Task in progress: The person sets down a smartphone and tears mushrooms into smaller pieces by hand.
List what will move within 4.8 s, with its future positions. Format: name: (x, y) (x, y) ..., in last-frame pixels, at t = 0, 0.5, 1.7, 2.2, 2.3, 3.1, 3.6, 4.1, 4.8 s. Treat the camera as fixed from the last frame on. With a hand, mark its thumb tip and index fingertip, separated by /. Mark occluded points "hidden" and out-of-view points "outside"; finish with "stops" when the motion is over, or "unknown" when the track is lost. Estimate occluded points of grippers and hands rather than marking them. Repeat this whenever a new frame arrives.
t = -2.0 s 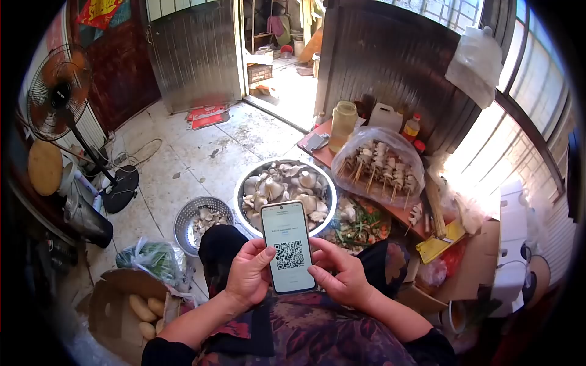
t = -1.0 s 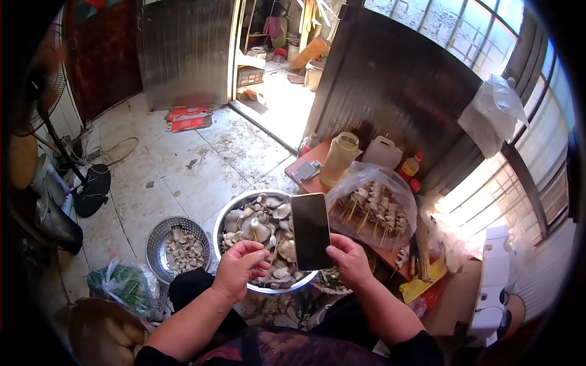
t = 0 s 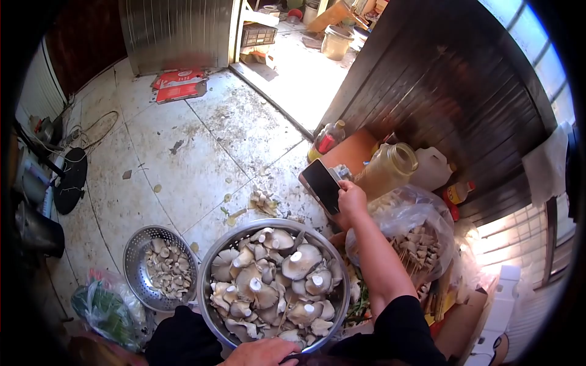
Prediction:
large grey oyster mushroom: hidden hidden hidden hidden hidden (325, 339) (315, 340) (313, 346) (305, 333)
left hand: (296, 364)/(294, 352) (304, 361)/(302, 348) (293, 313)/(286, 310) (290, 356)/(286, 342) (287, 364)/(286, 348) (321, 354)/(324, 347) (314, 344)/(310, 336) (316, 348)/(318, 342) (310, 338)/(308, 322)
right hand: (341, 190)/(338, 184) (324, 239)/(326, 227) (335, 299)/(341, 284) (329, 313)/(333, 305) (320, 331)/(321, 323) (326, 334)/(322, 336) (323, 342)/(321, 339) (323, 348)/(321, 345) (348, 329)/(343, 328)

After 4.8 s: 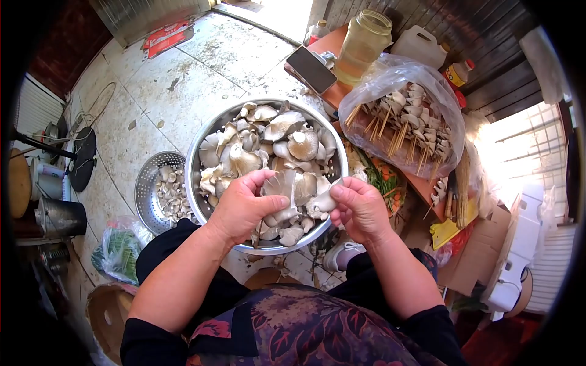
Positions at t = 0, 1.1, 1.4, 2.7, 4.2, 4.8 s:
large grey oyster mushroom: (281, 192) (309, 208) (311, 204) (284, 229) (290, 211) (295, 217)
left hand: (287, 197)/(286, 180) (301, 224)/(296, 189) (301, 221)/(296, 191) (271, 243)/(272, 230) (294, 219)/(296, 213) (298, 227)/(289, 220)
right hand: (335, 186)/(331, 189) (302, 219)/(300, 210) (305, 211)/(305, 208) (299, 245)/(296, 238) (303, 221)/(302, 215) (295, 221)/(295, 213)

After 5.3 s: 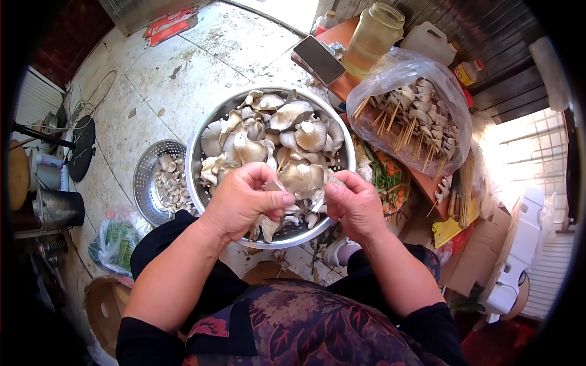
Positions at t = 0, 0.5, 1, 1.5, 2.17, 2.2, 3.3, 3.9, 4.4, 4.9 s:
broad grey-beige oyster mushroom: (301, 177) (301, 177) (288, 187) (286, 189) (296, 190) (295, 190) (260, 181) (281, 203) (290, 199) (301, 194)
left hand: (291, 199)/(277, 191) (269, 219)/(266, 201) (273, 202)/(267, 200) (284, 180)/(286, 177) (302, 206)/(297, 188) (302, 206)/(298, 189) (289, 190)/(291, 169) (296, 215)/(293, 203) (298, 212)/(303, 198) (300, 211)/(284, 179)
right hand: (326, 189)/(324, 188) (315, 198)/(318, 178) (303, 197)/(305, 179) (302, 215)/(300, 208) (305, 200)/(309, 198) (305, 201)/(309, 199) (322, 186)/(325, 181) (301, 205)/(308, 197) (308, 199)/(313, 189) (300, 205)/(301, 192)

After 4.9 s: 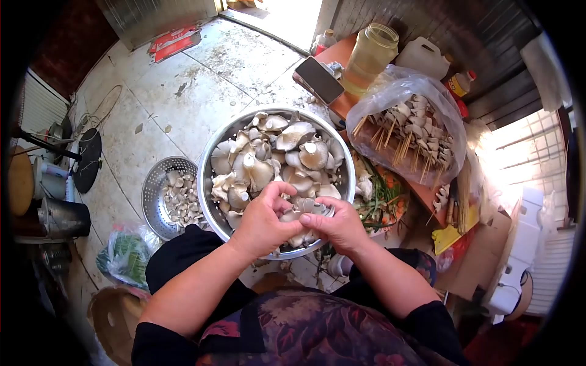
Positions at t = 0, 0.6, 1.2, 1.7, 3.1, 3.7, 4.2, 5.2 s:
broad grey-beige oyster mushroom: (307, 209) (308, 206) (295, 211) (291, 208) hidden hidden hidden hidden
small pale oyster mushroom: hidden hidden hidden hidden (307, 217) (286, 211) (292, 215) hidden
left hand: (305, 224)/(291, 195) (301, 212)/(300, 206) (292, 220)/(288, 198) (292, 220)/(288, 197) (308, 219)/(304, 217) (286, 212)/(284, 207) (284, 215)/(279, 204) (312, 214)/(308, 194)
right hand: (306, 218)/(306, 207) (314, 203)/(314, 197) (301, 219)/(301, 205) (325, 190)/(321, 191) (316, 215)/(312, 208) (320, 201)/(316, 200) (334, 207)/(335, 197) (317, 216)/(315, 205)

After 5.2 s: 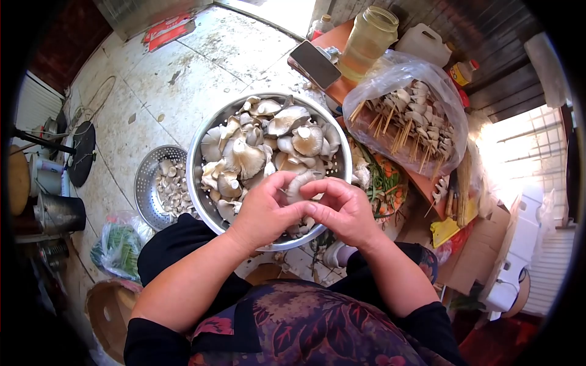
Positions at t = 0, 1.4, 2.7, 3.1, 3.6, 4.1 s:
light grey oyster mushroom: (299, 188) (285, 204) hidden hidden hidden hidden
flat pale grey oyster mushroom: hidden hidden (313, 207) (305, 188) (302, 200) (282, 198)
left hand: (305, 203)/(301, 182) (283, 208)/(284, 201) (305, 206)/(309, 184) (303, 198)/(303, 184) (302, 203)/(305, 201) (277, 200)/(276, 191)
right hand: (310, 205)/(308, 194) (321, 186)/(318, 187) (330, 201)/(325, 193) (319, 192)/(315, 184) (310, 200)/(311, 197) (306, 197)/(306, 197)

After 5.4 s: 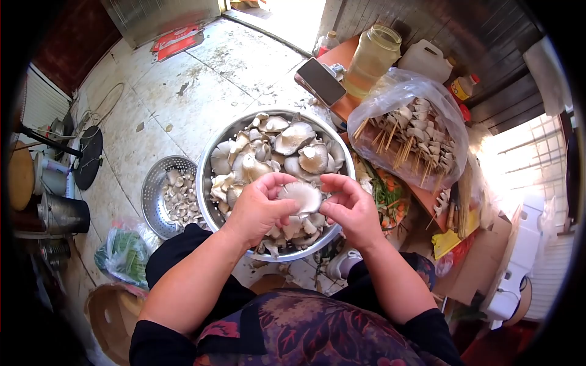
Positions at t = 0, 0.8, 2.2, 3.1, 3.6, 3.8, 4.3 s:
fan-shaped whitish oyster mushroom: (300, 198) (304, 204) (291, 222) hidden hidden hidden hidden
round grey-capped oyster mushroom: (313, 158) (313, 158) (313, 158) (295, 190) (303, 199) (303, 196) (309, 198)
left hand: (300, 204)/(295, 184) (305, 214)/(305, 206) (290, 213)/(283, 202) (293, 196)/(286, 187) (308, 211)/(306, 203) (303, 208)/(304, 198) (308, 210)/(291, 177)
right hand: (323, 203)/(325, 182) (318, 206)/(318, 205) (320, 182)/(328, 161) (312, 207)/(309, 187) (310, 207)/(310, 204) (321, 195)/(320, 193) (305, 205)/(310, 204)

